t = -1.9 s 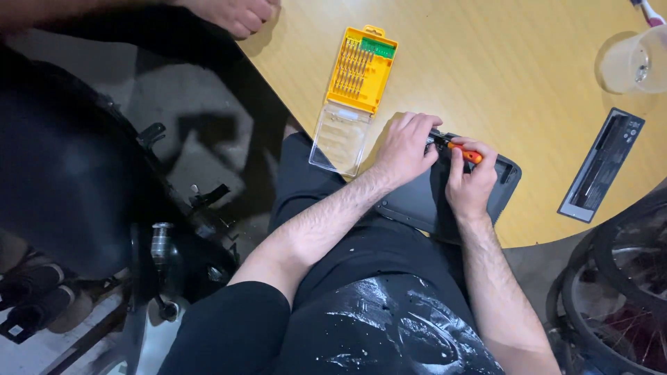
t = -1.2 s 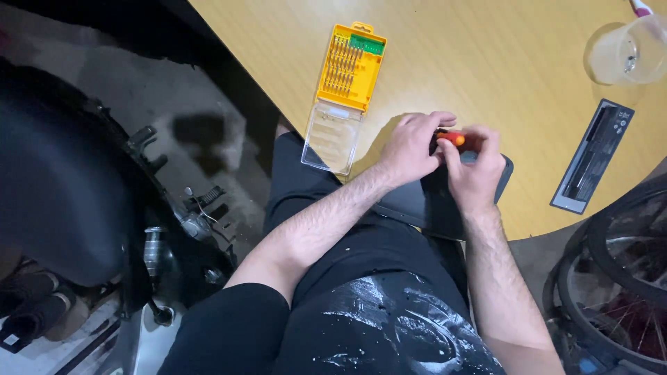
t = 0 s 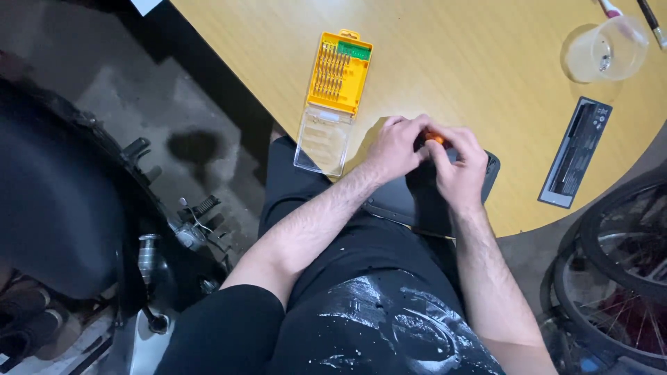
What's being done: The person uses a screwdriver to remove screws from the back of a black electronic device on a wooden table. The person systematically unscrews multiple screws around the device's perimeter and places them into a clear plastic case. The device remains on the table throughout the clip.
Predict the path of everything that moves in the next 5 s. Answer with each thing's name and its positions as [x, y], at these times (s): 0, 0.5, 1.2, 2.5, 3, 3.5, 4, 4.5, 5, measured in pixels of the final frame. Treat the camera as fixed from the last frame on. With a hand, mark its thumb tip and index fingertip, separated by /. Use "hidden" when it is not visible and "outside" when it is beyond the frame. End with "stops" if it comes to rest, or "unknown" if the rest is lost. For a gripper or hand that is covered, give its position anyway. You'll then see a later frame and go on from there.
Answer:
orange-handled screwdriver: [434, 138] [438, 137] [439, 142] [465, 148] [460, 150] [493, 170] [493, 174] [538, 186] [451, 146]
left hand: [434, 145]/[431, 131] [429, 144]/[430, 132] [429, 147]/[433, 130] [427, 140]/[426, 139] [335, 120]/[337, 122] [331, 123]/[329, 116] [427, 163]/[417, 119] [425, 174]/[414, 110] [427, 175]/[419, 112]
right hand: [427, 139]/[430, 127] [438, 138]/[437, 131] [433, 144]/[442, 136] [493, 149]/[482, 141] [486, 148]/[478, 143] [511, 167]/[512, 168] [497, 168]/[508, 169] [554, 185]/[557, 185] [445, 142]/[461, 134]

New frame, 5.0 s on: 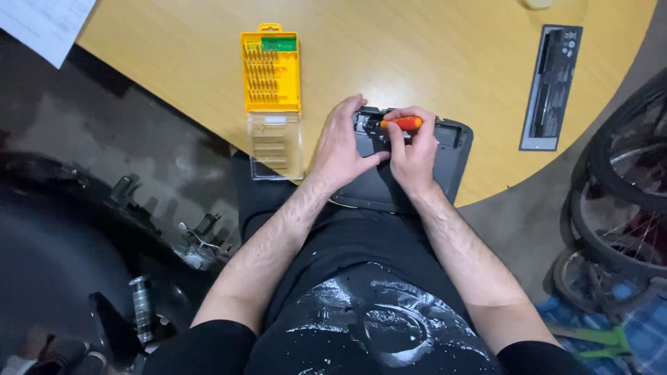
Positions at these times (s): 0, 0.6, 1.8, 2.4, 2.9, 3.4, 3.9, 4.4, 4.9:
orange-handled screwdriver: [399, 124] [383, 126] [360, 126] [364, 126] [371, 118] [371, 122] [388, 116] [387, 120] [386, 122]
left hand: [387, 157]/[359, 95] [380, 155]/[360, 97] [366, 130]/[369, 110] [371, 129]/[364, 106] [369, 125]/[367, 117] [373, 128]/[372, 107] [368, 133]/[361, 89] [368, 135]/[366, 96] [368, 135]/[367, 100]
right hand: [392, 122]/[406, 109] [376, 123]/[386, 113] [361, 122]/[351, 116] [357, 127]/[353, 117] [372, 117]/[371, 107] [377, 120]/[365, 109] [389, 116]/[389, 101] [387, 120]/[389, 105] [386, 120]/[387, 108]

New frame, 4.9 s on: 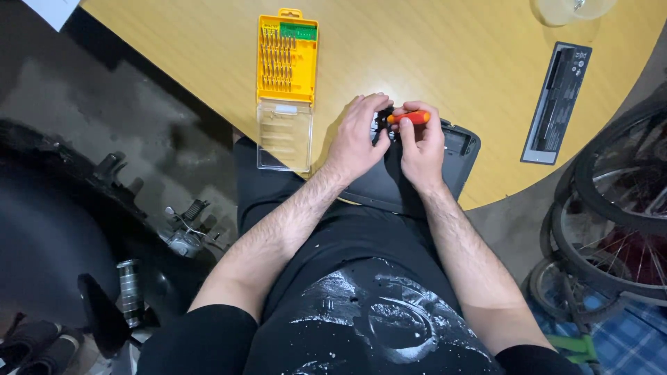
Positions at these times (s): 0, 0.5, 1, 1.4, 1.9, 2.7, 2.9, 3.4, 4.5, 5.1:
orange-handled screwdriver: [404, 119] [389, 114] [392, 118] [400, 115] [410, 115] [413, 116] [411, 117] [413, 116] [389, 116] [417, 115]
right hand: [405, 118]/[407, 105] [385, 119]/[388, 103] [387, 120]/[387, 112] [391, 115]/[393, 103] [412, 114]/[413, 102] [417, 113]/[416, 105] [415, 114]/[413, 107] [417, 112]/[416, 108] [388, 122]/[391, 104] [413, 114]/[423, 105]

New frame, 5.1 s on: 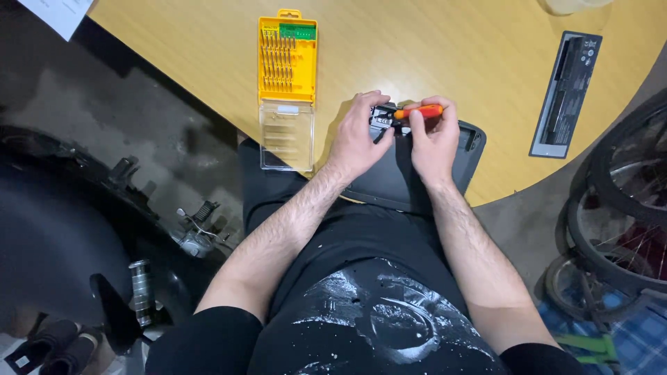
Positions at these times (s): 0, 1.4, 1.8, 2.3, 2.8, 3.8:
orange-handled screwdriver: [416, 112] [429, 116] stops
left hand: [390, 129]/[386, 98] [352, 122]/[351, 122] [276, 134]/[274, 130] [284, 136]/[278, 134] [283, 132]/[279, 131] [269, 134]/[268, 133]
right hand: [413, 112]/[422, 102] [434, 107]/[444, 105] stops

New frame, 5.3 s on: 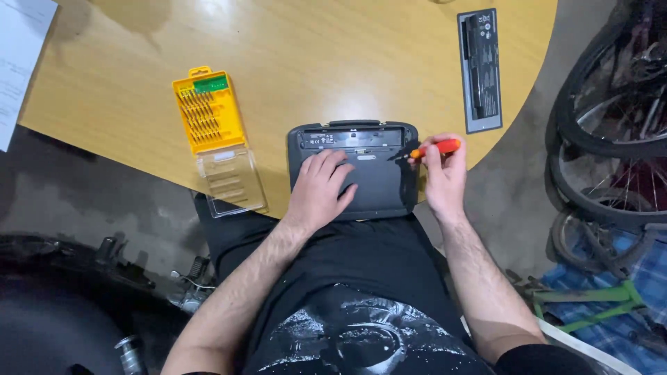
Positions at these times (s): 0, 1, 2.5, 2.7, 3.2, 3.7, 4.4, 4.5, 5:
orange-handled screwdriver: [431, 150] [311, 130] [289, 130] [298, 127] [293, 118] [295, 131] [292, 132] [289, 130] [302, 130]
left hand: [354, 184]/[351, 168] [334, 172]/[304, 150] [334, 173]/[306, 150] [323, 161]/[292, 139] [305, 129]/[300, 116] [307, 134]/[305, 124] [306, 132]/[303, 127] [311, 134]/[304, 123] [309, 135]/[308, 122]
right hand: [434, 146]/[436, 136] [307, 135]/[309, 119] [294, 125]/[281, 119] [298, 127]/[295, 112] [294, 119]/[288, 102] [291, 133]/[286, 124] [287, 132]/[280, 125] [284, 133]/[280, 122] [295, 133]/[291, 124]

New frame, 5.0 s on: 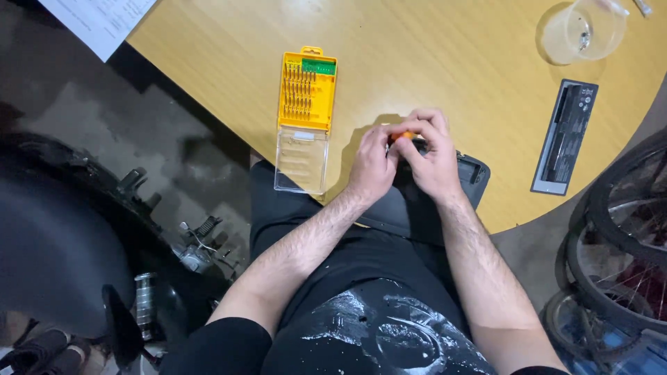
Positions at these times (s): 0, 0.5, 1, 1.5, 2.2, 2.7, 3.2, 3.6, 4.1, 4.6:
orange-handled screwdriver: [402, 136] [397, 137] [401, 141] [392, 142] [401, 143] [422, 144] [402, 150] [410, 142] [508, 237] [491, 250]
left hand: [394, 142]/[400, 130] [396, 141]/[399, 129] [404, 145]/[400, 128] [395, 143]/[396, 132] [391, 146]/[389, 133] [386, 154]/[383, 121] [383, 152]/[378, 118] [384, 149]/[381, 118] [384, 138]/[390, 122] [448, 230]/[470, 205]
right hand: [395, 137]/[394, 127] [394, 140]/[399, 125] [392, 141]/[397, 132] [391, 143]/[382, 130] [383, 144]/[386, 131] [426, 138]/[427, 137] [388, 146]/[395, 144] [398, 138]/[398, 136] [503, 230]/[519, 227] [483, 242]/[497, 242]

